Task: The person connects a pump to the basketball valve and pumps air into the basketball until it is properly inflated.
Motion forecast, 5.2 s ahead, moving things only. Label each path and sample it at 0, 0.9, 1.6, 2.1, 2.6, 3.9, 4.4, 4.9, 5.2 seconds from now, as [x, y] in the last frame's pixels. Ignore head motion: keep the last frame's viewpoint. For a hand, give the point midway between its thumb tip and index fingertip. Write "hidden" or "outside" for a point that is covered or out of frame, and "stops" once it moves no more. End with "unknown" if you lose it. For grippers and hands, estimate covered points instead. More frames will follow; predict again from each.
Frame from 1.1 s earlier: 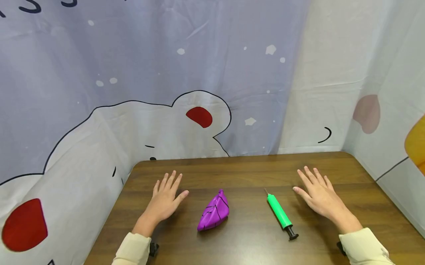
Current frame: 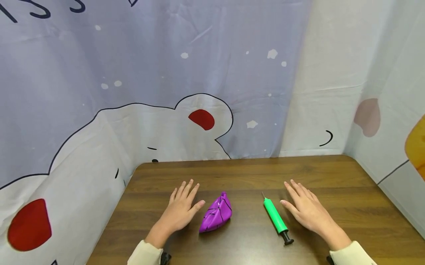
purple deflated mini basketball: [217, 214] [217, 214] [217, 214] [224, 209] [228, 210] [219, 212] [220, 212] [218, 209] [216, 202]
green hand pump with black plunger: [276, 217] [276, 217] [275, 217] [273, 215] [275, 210] [276, 204] [273, 201] stops
left hand: [199, 191] [212, 197] [221, 198] [227, 203] [228, 210] [219, 203] [220, 203] [213, 195] [209, 188]
right hand: [280, 190] [270, 197] [265, 206] [265, 210] [269, 208] [268, 202] [265, 199] stops

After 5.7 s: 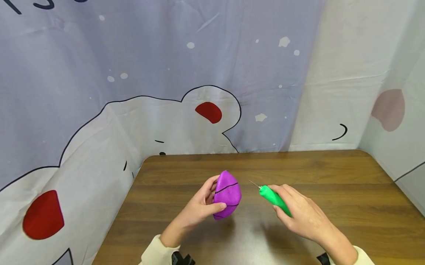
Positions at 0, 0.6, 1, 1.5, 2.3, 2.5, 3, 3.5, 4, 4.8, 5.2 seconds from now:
purple deflated mini basketball: [227, 194] [228, 199] [231, 190] [234, 192] [232, 189] [230, 186] [222, 184] [214, 186] [213, 187] [214, 189] [216, 189]
green hand pump with black plunger: [277, 199] [276, 200] [276, 203] [275, 207] [263, 208] [261, 207] [259, 205] [265, 197] stops
left hand: [224, 189] [228, 197] [228, 209] [234, 216] [238, 209] [237, 205] [228, 198] [219, 193] [219, 195] [224, 197] [226, 197]
right hand: [267, 196] [266, 196] [265, 198] [254, 198] [246, 198] [244, 197] [242, 194] [251, 193] stops

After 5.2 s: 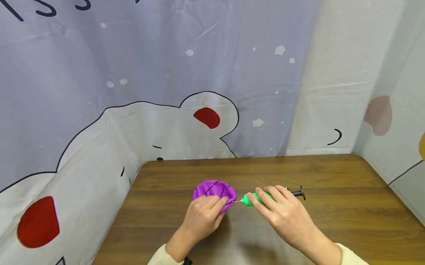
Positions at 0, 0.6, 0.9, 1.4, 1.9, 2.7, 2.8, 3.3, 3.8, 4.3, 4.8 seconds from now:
purple deflated mini basketball: [215, 193] [213, 192] [212, 193] [211, 194] [208, 196] [203, 200] [204, 200] [197, 204] [204, 212] stops
green hand pump with black plunger: [264, 197] [263, 199] [261, 201] [259, 203] [255, 204] [247, 206] [248, 206] [247, 207] [249, 206] [247, 203] [248, 202]
left hand: [225, 201] [225, 199] [224, 200] [225, 200] [221, 204] [215, 206] [217, 206] [224, 204] [244, 203] [245, 199] [247, 199]
right hand: [253, 195] [248, 198] [246, 199] [243, 200] [243, 200] [249, 203] [249, 203] [249, 204] [251, 204] [261, 197] [263, 195]

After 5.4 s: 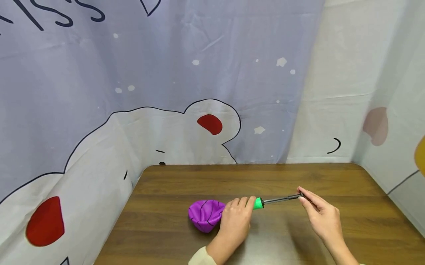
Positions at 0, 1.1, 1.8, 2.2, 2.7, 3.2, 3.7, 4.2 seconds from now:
right hand: [294, 192] [289, 191] [268, 200] [288, 193] [279, 196] [273, 198] [292, 190] [265, 198]

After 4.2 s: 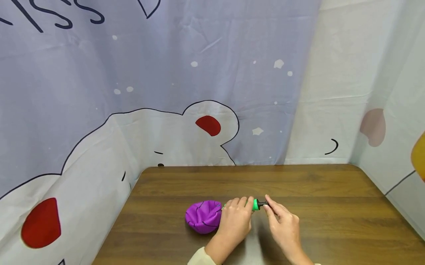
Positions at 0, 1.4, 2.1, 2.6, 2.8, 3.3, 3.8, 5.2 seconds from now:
right hand: [263, 199] [268, 199] [286, 194] [272, 200] [288, 196] [285, 195] [270, 199] [289, 197]

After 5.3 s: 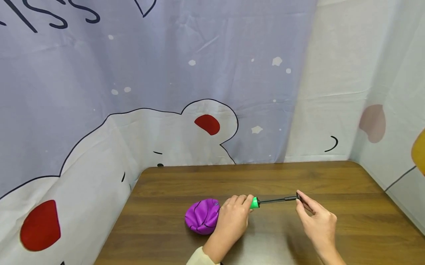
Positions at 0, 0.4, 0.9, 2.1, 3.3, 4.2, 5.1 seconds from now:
right hand: [294, 195] [281, 198] [281, 200] [282, 197] [284, 196] [264, 201] [273, 198]

